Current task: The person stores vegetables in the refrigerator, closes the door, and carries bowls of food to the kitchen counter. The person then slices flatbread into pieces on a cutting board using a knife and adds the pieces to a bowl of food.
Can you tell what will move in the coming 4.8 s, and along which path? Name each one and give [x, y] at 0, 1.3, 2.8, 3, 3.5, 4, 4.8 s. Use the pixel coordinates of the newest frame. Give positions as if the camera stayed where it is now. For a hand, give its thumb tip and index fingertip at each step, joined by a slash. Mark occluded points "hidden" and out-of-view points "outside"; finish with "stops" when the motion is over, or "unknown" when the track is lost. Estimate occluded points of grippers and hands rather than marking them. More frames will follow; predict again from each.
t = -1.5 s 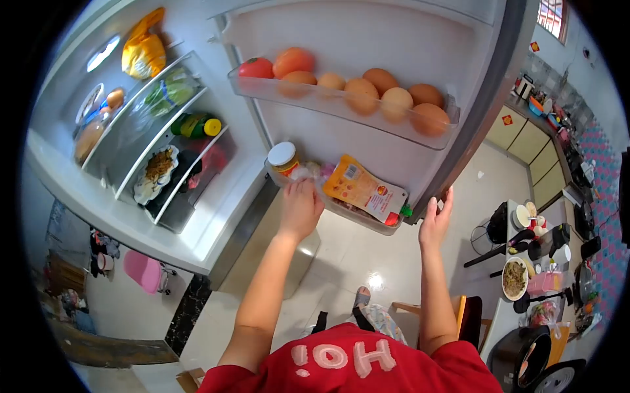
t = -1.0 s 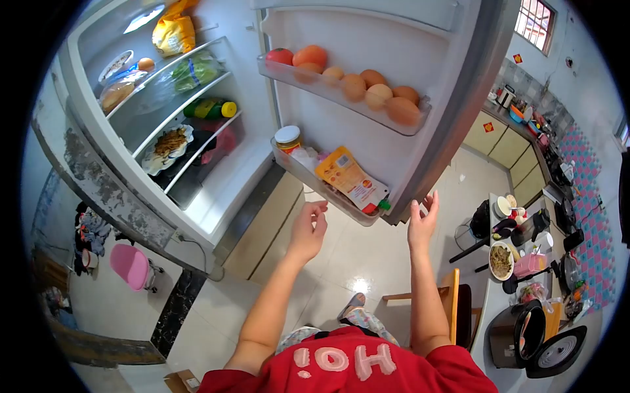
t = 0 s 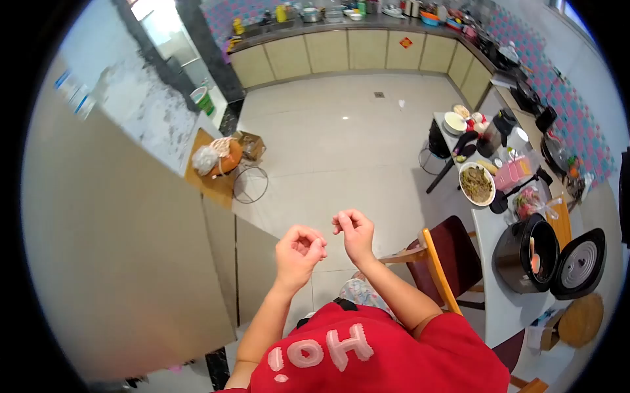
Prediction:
large white bowl of stir-fried meat and peppers: [477, 184] [477, 184] [478, 183] [478, 183] [476, 180] [466, 137] [454, 82]
small blue glass bowl: [461, 112] [461, 112] [461, 112] [461, 112] [461, 112] [463, 111] [418, 64]
round golden flatbread: [461, 110] [461, 110] [461, 110] [461, 110] [461, 110] [463, 110] [419, 63]
left hand: [319, 241]/[316, 240] [404, 106]/[404, 106] [443, 109]/[442, 111] [440, 106]/[440, 108] [449, 107]/[448, 109] [454, 109]/[460, 112] [411, 65]/[413, 67]
right hand: [341, 213]/[336, 220] [445, 137]/[441, 140] [460, 190]/[462, 196] [462, 189]/[465, 193] [458, 189]/[461, 193] [450, 144]/[455, 148] [454, 93]/[456, 94]

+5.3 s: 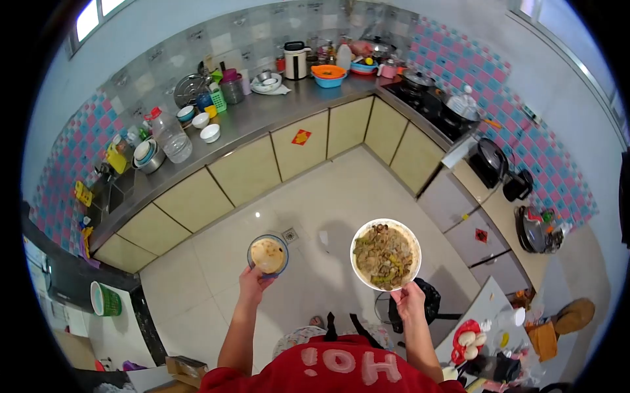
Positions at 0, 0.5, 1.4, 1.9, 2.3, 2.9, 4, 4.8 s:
large white bowl of stir-fried meat and peppers: [386, 254] [342, 164] [266, 108] [246, 108] stops
small blue glass bowl: [268, 255] [249, 187] [237, 127] [228, 125] stops
white cutting board: hidden hidden [228, 66] [228, 66] [228, 66] [227, 66] [277, 124] [274, 130]
round golden flatbread: [267, 254] [249, 186] [236, 126] [227, 125] stops
left hand: [263, 268]/[265, 261] [248, 200]/[250, 196] [236, 129]/[237, 131] [230, 125]/[230, 127] [237, 108]/[232, 111] [250, 74]/[248, 74] [272, 134]/[267, 135] [257, 128]/[251, 134]
right hand: [404, 285]/[401, 279] [365, 180]/[362, 180] [278, 108]/[277, 109] [258, 104]/[257, 108] [250, 61]/[250, 59] [236, 53]/[237, 52] [296, 92]/[293, 91] [271, 84]/[270, 84]

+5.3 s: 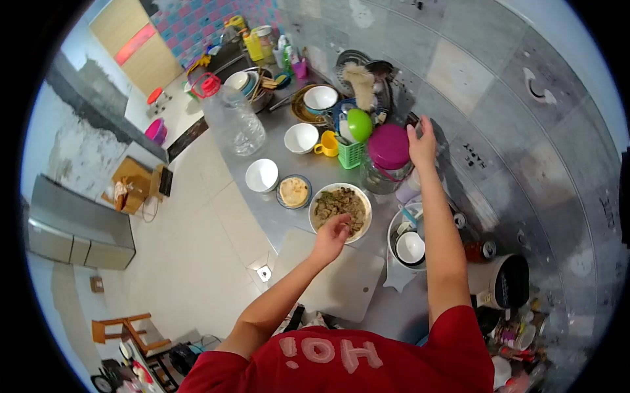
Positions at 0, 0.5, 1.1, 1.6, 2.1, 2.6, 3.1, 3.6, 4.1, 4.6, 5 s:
cleaver with dark wooden handle: [419, 129] [427, 130] [337, 264] [321, 275] [309, 270] stops
round golden flatbread: [293, 191] [293, 191] [293, 191] [293, 191] [293, 191] [297, 189] [271, 176] [245, 221] [256, 235] [253, 234] [253, 229]
left hand: [345, 228]/[347, 217] [341, 235]/[344, 226] [312, 246]/[332, 252] [320, 281]/[324, 282] [290, 215]/[288, 206] [298, 199]/[293, 184] [261, 178]/[260, 180] [229, 224]/[235, 227] [239, 240]/[246, 240] [237, 239]/[243, 239] [236, 233]/[243, 234]
right hand: [410, 125]/[422, 115] [445, 119]/[455, 110] [374, 294]/[382, 282] [357, 299]/[355, 291] [321, 265]/[323, 260] [303, 230]/[303, 225] [293, 197]/[299, 189] [290, 196]/[300, 183] [291, 199]/[306, 185] [291, 204]/[298, 177] [295, 190]/[296, 176]

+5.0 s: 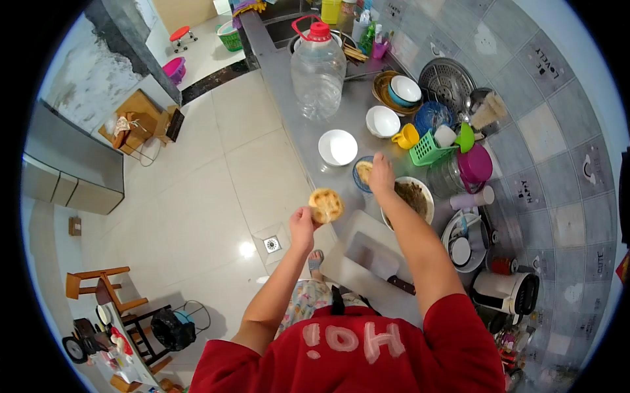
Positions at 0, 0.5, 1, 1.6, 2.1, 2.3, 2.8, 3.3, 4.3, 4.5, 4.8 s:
cleaver with dark wooden handle: [379, 259] [379, 259] [380, 260] [400, 266] [373, 263] stops
round golden flatbread: [325, 205] [355, 250] hidden hidden hidden hidden hidden hidden hidden hidden hidden
round golden flatbread: [365, 172] [361, 248] [335, 268] [375, 257] stops
left hand: [308, 207]/[316, 209] [341, 241]/[347, 241] [331, 267]/[326, 264] [372, 257]/[363, 253] [356, 260]/[352, 238] [360, 266]/[366, 258] [363, 254]/[363, 250] [361, 253]/[363, 250] [362, 254]/[363, 253] stops
right hand: [370, 173]/[377, 160] [365, 249]/[377, 247] [400, 288]/[405, 276] [407, 293]/[412, 282] [389, 293]/[391, 285] [388, 291]/[391, 285] [392, 284]/[390, 284] [388, 282]/[385, 280] stops

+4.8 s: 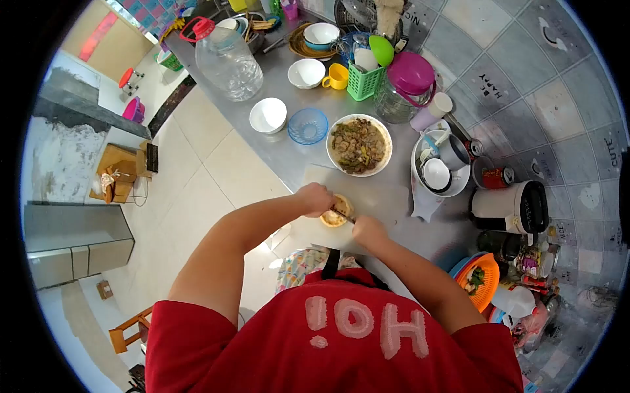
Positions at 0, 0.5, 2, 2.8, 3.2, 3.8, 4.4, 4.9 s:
cleaver with dark wooden handle: [339, 212] [334, 208] [359, 213] [347, 216] [341, 222] [339, 218] [345, 222] [340, 216]
left hand: [324, 208]/[327, 203] [312, 215]/[296, 196] [331, 218]/[319, 204] [340, 232]/[332, 217] [340, 234]/[327, 215] [327, 218]/[324, 211] [330, 219]/[332, 213] [330, 225]/[330, 206]
right hand: [358, 228]/[359, 227] [361, 231]/[362, 227] [371, 246]/[374, 244] [367, 249]/[368, 237] [358, 248]/[360, 243] [359, 238]/[360, 237] stops

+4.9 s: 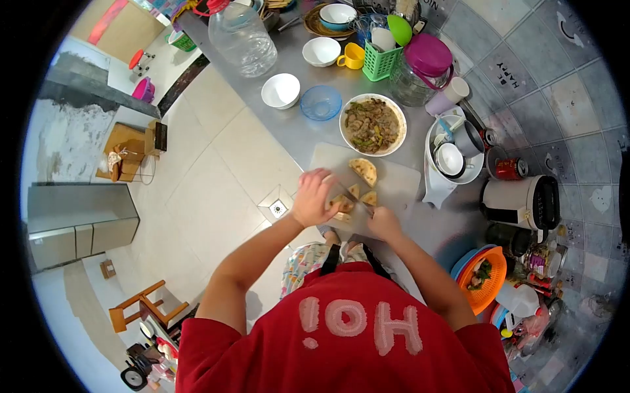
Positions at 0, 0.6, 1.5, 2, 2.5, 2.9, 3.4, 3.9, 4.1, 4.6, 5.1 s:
cleaver with dark wooden handle: [350, 195] [363, 189] [337, 190] [340, 198] [346, 198] [347, 199] [366, 190] [388, 197] [383, 201] [382, 202] [360, 197]
round golden flatbread: [344, 203] [342, 195] [341, 192] [341, 192] [341, 192] [341, 192] [341, 192] [360, 197] [359, 198] [362, 199] [333, 191]
left hand: [339, 202]/[341, 182] [341, 207]/[332, 202] [319, 197]/[304, 188] [326, 195]/[323, 189] [327, 194]/[328, 192] [329, 195]/[330, 194] [337, 219]/[324, 186] [368, 213]/[349, 190] [369, 213]/[349, 196] [364, 200]/[353, 194] [328, 191]/[324, 187]
right hand: [369, 219]/[370, 215] [377, 223]/[380, 218] [356, 219]/[361, 218] [360, 217]/[360, 214] [360, 217]/[361, 215] [364, 216]/[364, 214] [381, 225]/[380, 220] [397, 232]/[396, 229] [396, 235]/[395, 230] [394, 236]/[394, 227] [379, 232]/[378, 223]

